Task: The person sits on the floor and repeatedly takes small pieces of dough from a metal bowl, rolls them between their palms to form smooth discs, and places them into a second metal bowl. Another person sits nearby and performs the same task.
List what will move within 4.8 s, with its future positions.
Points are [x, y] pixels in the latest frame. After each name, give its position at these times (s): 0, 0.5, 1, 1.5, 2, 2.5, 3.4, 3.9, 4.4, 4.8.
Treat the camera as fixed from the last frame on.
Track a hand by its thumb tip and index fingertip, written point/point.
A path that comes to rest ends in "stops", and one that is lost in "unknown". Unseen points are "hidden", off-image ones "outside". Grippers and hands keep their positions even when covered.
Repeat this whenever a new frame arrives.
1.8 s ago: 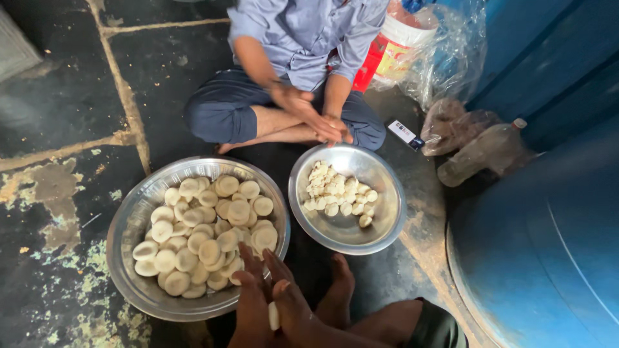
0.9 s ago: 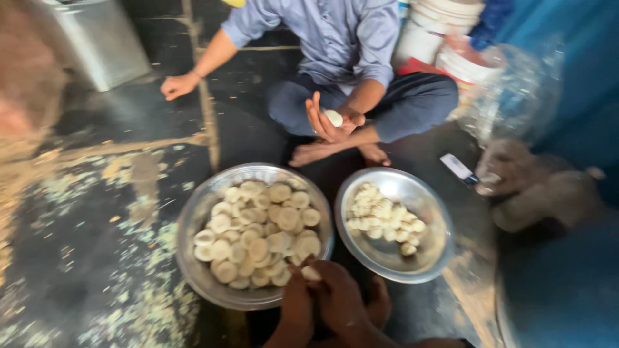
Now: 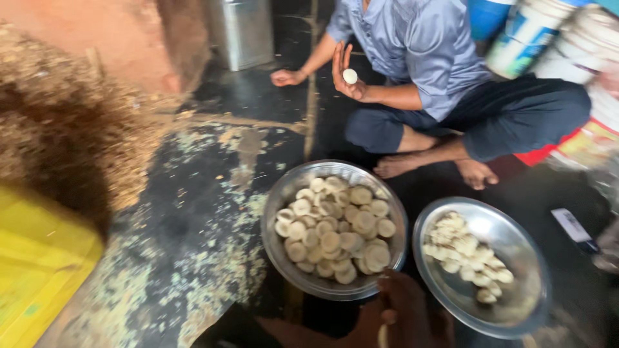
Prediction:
white dough disc: [384, 334] [373, 326] [364, 326] hidden hidden hidden hidden hidden hidden hidden
white dough piece: hidden hidden hidden hidden [469, 270] [461, 253] [359, 276] [372, 287] [387, 301] [393, 309]
left hand: [391, 297]/[405, 295] [383, 292]/[389, 284] [320, 222]/[321, 220] [330, 219]/[331, 221] [350, 229]/[352, 231] [355, 235]/[357, 237] [350, 248]/[376, 249] [364, 274]/[382, 270] [375, 274]/[382, 258] [410, 308]/[412, 274]
right hand: [386, 305]/[380, 282] [386, 289]/[384, 266] [368, 316]/[365, 312] [417, 275]/[422, 270] [462, 276]/[465, 270] [456, 256]/[463, 255] [374, 280]/[376, 277] [370, 287]/[392, 249] [421, 294]/[431, 264] [445, 301]/[429, 268]

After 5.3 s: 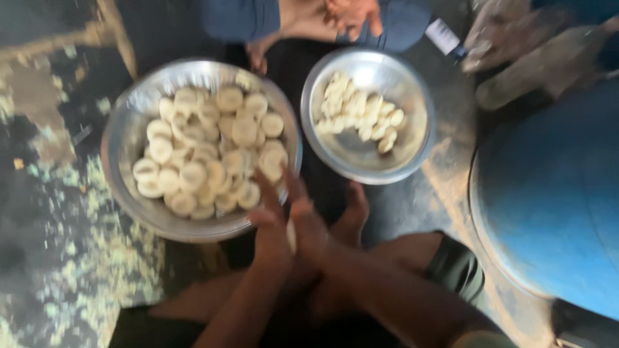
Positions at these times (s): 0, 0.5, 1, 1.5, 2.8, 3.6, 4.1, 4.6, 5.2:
white dough piece: [291, 235] [279, 254] [292, 223] [273, 180] [282, 233] hidden hidden hidden hidden
white dough piece: hidden hidden hidden hidden hidden hidden [336, 128] [336, 126] [266, 213]
left hand: [280, 207]/[264, 175] [264, 199]/[273, 183] [262, 188]/[287, 180] [235, 189]/[270, 180] [276, 189]/[277, 181] [91, 164]/[114, 155] [94, 173]/[151, 132] [205, 154]/[224, 141] [240, 182]/[284, 167]
right hand: [311, 200]/[288, 160] [303, 210]/[271, 167] [309, 205]/[299, 155] [279, 195]/[276, 175] [276, 186]/[277, 162] [272, 197]/[274, 184] [341, 136]/[343, 123] [337, 134]/[336, 122] [261, 218]/[278, 206]

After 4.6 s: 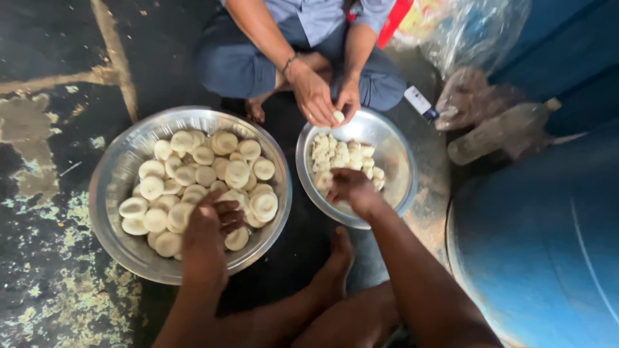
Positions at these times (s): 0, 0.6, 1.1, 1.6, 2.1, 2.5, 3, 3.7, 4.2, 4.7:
white dough piece: [326, 181] [259, 264] hidden hidden hidden hidden hidden [271, 299] [272, 288] [267, 239]
left hand: [205, 207]/[223, 193] [237, 234]/[278, 219] [223, 240]/[260, 213] [229, 249]/[264, 220] [239, 250]/[265, 221] [245, 250]/[266, 224] [274, 252]/[266, 223] [246, 242]/[263, 221] [245, 240]/[268, 222] [237, 232]/[260, 217]
right hand: [328, 188]/[326, 176] [253, 270]/[271, 257] [268, 266]/[265, 234] [257, 281]/[270, 217] [271, 282]/[269, 222] [264, 289]/[277, 236] [281, 291]/[270, 227] [295, 268]/[271, 224] [289, 276]/[274, 226] [269, 252]/[269, 230]

